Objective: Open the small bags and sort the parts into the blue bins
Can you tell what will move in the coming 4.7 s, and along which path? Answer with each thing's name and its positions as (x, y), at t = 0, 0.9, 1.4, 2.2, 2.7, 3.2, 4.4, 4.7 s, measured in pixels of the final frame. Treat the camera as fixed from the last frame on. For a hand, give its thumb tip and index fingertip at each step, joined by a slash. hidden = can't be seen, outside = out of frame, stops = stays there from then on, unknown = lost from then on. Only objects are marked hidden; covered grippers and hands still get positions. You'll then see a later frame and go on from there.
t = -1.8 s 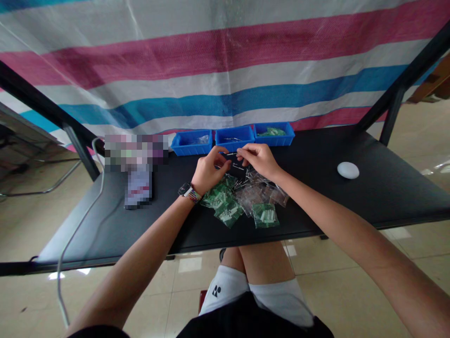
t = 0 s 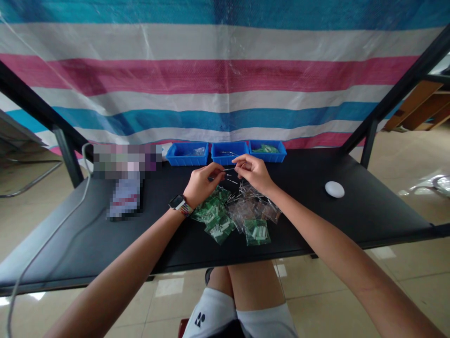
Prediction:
left hand: (225, 173)/(225, 172) (226, 172)/(226, 172) (226, 173)/(226, 174) (225, 171)/(220, 180) (221, 165)/(218, 176) (225, 173)/(224, 176) stops
right hand: (234, 167)/(233, 163) (232, 176)/(235, 172) (235, 167)/(237, 168) (232, 173)/(234, 172) (230, 176)/(233, 175) (236, 165)/(238, 171) (234, 166)/(239, 170) (233, 170)/(236, 170)

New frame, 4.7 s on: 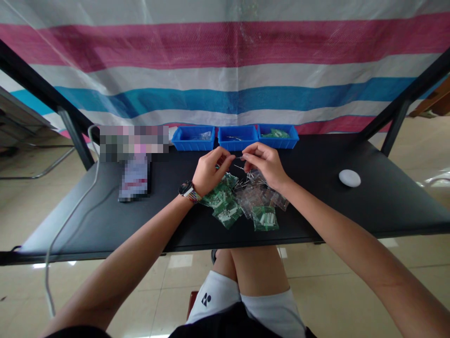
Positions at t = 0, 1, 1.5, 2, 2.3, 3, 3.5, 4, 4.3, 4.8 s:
thin metal screw: (238, 158) (240, 160) (240, 149) (242, 139) hidden hidden hidden hidden hidden hidden
thin metal screw: (238, 167) (238, 167) (238, 167) (238, 167) (238, 167) (236, 164) (237, 159) (236, 152) stops
left hand: (234, 158)/(230, 162) (236, 162)/(230, 173) (230, 158)/(227, 168) (236, 173)/(240, 173) (234, 173)/(242, 174) (229, 167)/(234, 167) (229, 161)/(232, 161) (226, 150)/(226, 159) (226, 148)/(226, 161) (228, 154)/(225, 152)
right hand: (241, 155)/(245, 155) (244, 156)/(247, 157) (246, 149)/(250, 149) (252, 141)/(246, 142) (243, 155)/(241, 159) (241, 165)/(240, 166) (241, 161)/(241, 161) (237, 151)/(242, 150) (238, 149)/(243, 152) (240, 146)/(243, 152)

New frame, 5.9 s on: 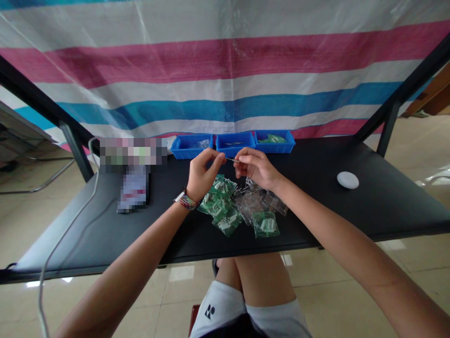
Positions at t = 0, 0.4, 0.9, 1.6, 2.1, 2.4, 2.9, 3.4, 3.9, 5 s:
thin metal screw: (231, 159) (241, 147) (243, 148) hidden hidden hidden hidden hidden hidden hidden
small bag of green wall plugs: hidden (216, 186) (216, 186) (212, 167) (229, 157) (230, 156) (227, 152) (230, 154) (269, 131) (273, 138)
left hand: (225, 153)/(224, 163) (217, 169)/(220, 169) (215, 178)/(214, 178) (209, 156)/(206, 160) (220, 154)/(217, 157) (226, 161)/(220, 160) (220, 155)/(220, 153) (227, 160)/(219, 144) (219, 157)/(219, 147) (220, 158)/(219, 153)
right hand: (239, 158)/(238, 160) (249, 147)/(245, 149) (253, 149)/(248, 151) (232, 164)/(232, 166) (234, 159)/(239, 159) (235, 158)/(238, 158) (240, 152)/(236, 151) (238, 155)/(238, 154) (274, 129)/(275, 130) (237, 185)/(224, 186)

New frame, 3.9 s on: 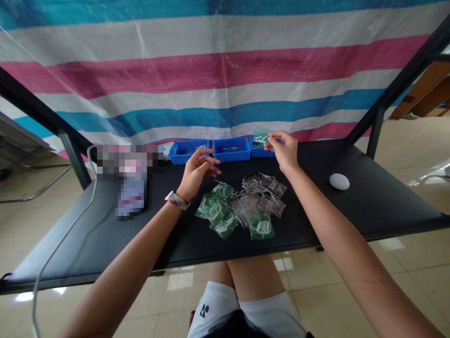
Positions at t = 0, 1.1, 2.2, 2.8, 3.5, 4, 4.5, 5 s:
small bag of green wall plugs: (223, 191) (224, 192) (227, 165) (227, 165) (226, 163) (226, 157) (226, 158) (272, 142)
left hand: (215, 162)/(214, 153) (216, 164)/(215, 158) (221, 162)/(223, 170) (225, 166)/(220, 169) (222, 164)/(219, 168) (217, 159)/(221, 156) (224, 166)/(219, 150) (222, 164)/(223, 155)
right hand: (267, 135)/(268, 136) (233, 189)/(220, 191) (231, 162)/(231, 165) (230, 163)/(232, 163) (233, 161)/(234, 161) (237, 155)/(234, 159) (231, 162)/(230, 161) (283, 143)/(278, 139)

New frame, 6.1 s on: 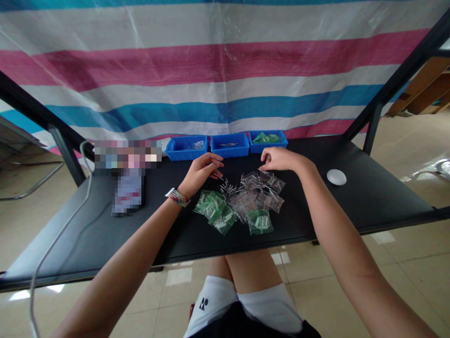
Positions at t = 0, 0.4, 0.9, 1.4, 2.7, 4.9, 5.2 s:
small clear bag of screws: (265, 177) (264, 176) (258, 164) (227, 163) (219, 171) hidden hidden
left hand: (220, 164)/(222, 160) (219, 163)/(223, 163) (226, 172)/(229, 176) (227, 163)/(222, 164) (221, 175)/(220, 166) (254, 181)/(257, 175) (253, 179)/(257, 177)
right hand: (260, 171)/(262, 163) (268, 179)/(271, 174) (260, 163)/(257, 159) (231, 164)/(234, 161) (236, 162)/(232, 164) (64, 316)/(92, 322) (70, 330)/(94, 303)

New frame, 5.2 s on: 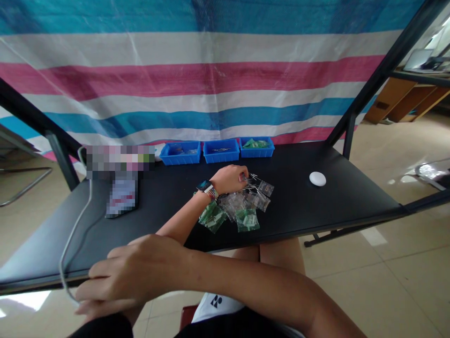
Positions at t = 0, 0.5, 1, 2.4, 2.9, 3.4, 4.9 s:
small clear bag of screws: (247, 181) (242, 178) (240, 164) (216, 155) (220, 159) stops
left hand: (243, 182)/(246, 180) (243, 177)/(245, 174) (243, 162)/(243, 160) (211, 150)/(208, 154) (217, 155)/(215, 159) (225, 167)/(220, 168) (213, 154)/(214, 173)

